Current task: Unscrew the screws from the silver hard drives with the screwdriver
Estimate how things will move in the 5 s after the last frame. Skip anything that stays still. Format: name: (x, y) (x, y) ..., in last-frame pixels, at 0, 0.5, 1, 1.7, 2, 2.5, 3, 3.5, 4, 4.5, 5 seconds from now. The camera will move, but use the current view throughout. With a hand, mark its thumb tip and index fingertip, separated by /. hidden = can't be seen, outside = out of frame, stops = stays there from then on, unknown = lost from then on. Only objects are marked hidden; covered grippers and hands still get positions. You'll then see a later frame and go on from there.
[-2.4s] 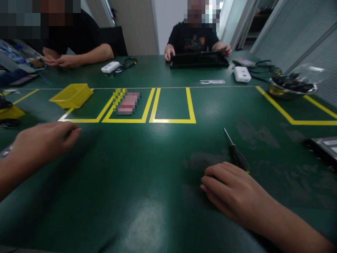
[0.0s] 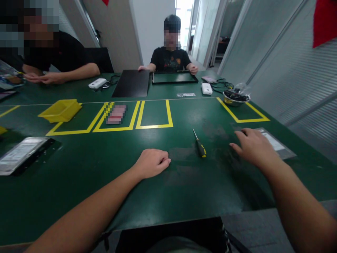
silver hard drive: (274, 144) (261, 141) (257, 131) (161, 138) (160, 144) (160, 152) stops
left hand: (169, 160)/(162, 164) (165, 155)/(157, 162) (164, 152)/(157, 159) (154, 142)/(158, 135) (152, 139)/(155, 137) (154, 139)/(156, 139) (152, 140)/(153, 142) (152, 145)/(152, 152) (153, 145)/(149, 151) (154, 144)/(150, 135) (157, 145)/(154, 134)
right hand: (232, 141)/(236, 134) (253, 140)/(265, 132) (249, 127)/(261, 123) (155, 148)/(164, 128) (153, 154)/(161, 134) (156, 183)/(156, 144) (155, 175)/(155, 146) (154, 175)/(153, 149) (155, 172)/(154, 149) (155, 171)/(158, 147) (155, 172)/(158, 148)

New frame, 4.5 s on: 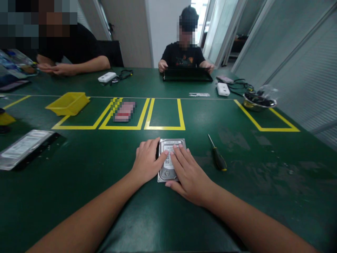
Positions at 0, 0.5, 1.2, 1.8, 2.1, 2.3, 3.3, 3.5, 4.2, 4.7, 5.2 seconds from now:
right hand: (166, 185)/(170, 154) (166, 186)/(170, 156) (236, 170)/(237, 150) (267, 164)/(273, 157) (265, 162)/(275, 156) (265, 161)/(274, 154) (255, 139)/(261, 133) (265, 136)/(271, 131) (274, 155)/(278, 156) (276, 159)/(278, 161) (276, 160)/(279, 161)

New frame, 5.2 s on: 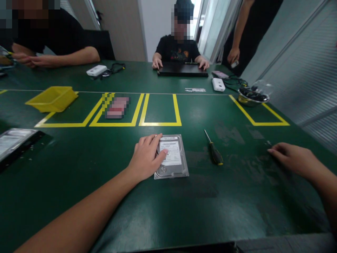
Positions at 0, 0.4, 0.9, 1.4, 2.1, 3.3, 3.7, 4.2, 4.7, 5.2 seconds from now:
silver hard drive: (171, 155) (171, 156) (171, 161) (171, 160) (172, 158) (167, 159) (168, 159) (167, 160) (167, 163) (166, 165)
small screw: (268, 150) (230, 139) (166, 144) (167, 141) (165, 141) (157, 139) (155, 138) (156, 139) (156, 141) (156, 142)
left hand: (165, 149)/(162, 136) (165, 149)/(162, 135) (166, 152)/(164, 138) (165, 150)/(163, 137) (163, 145)/(164, 144) (154, 140)/(155, 140) (153, 137)/(153, 137) (155, 138)/(155, 139) (155, 139)/(155, 141) (156, 141)/(157, 143)
right hand: (269, 153)/(272, 154) (230, 138)/(233, 141) (166, 143)/(170, 147) (166, 140)/(170, 145) (165, 141)/(168, 146) (163, 152)/(157, 143) (161, 158)/(162, 140) (162, 159)/(162, 141) (162, 162)/(162, 144) (162, 164)/(161, 145)

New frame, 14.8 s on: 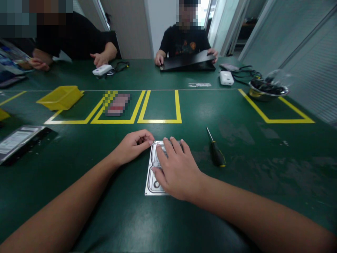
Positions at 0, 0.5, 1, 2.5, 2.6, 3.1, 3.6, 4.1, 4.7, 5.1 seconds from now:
black and yellow screwdriver: (216, 150) (216, 150) (210, 140) (145, 112) (145, 114) stops
right hand: (154, 168)/(157, 145) (178, 151)/(180, 152) (210, 154)/(211, 150) (141, 103)/(144, 101) (142, 106)/(144, 103) (142, 108)/(143, 104) (143, 107)/(144, 103) (142, 109)/(144, 106) stops

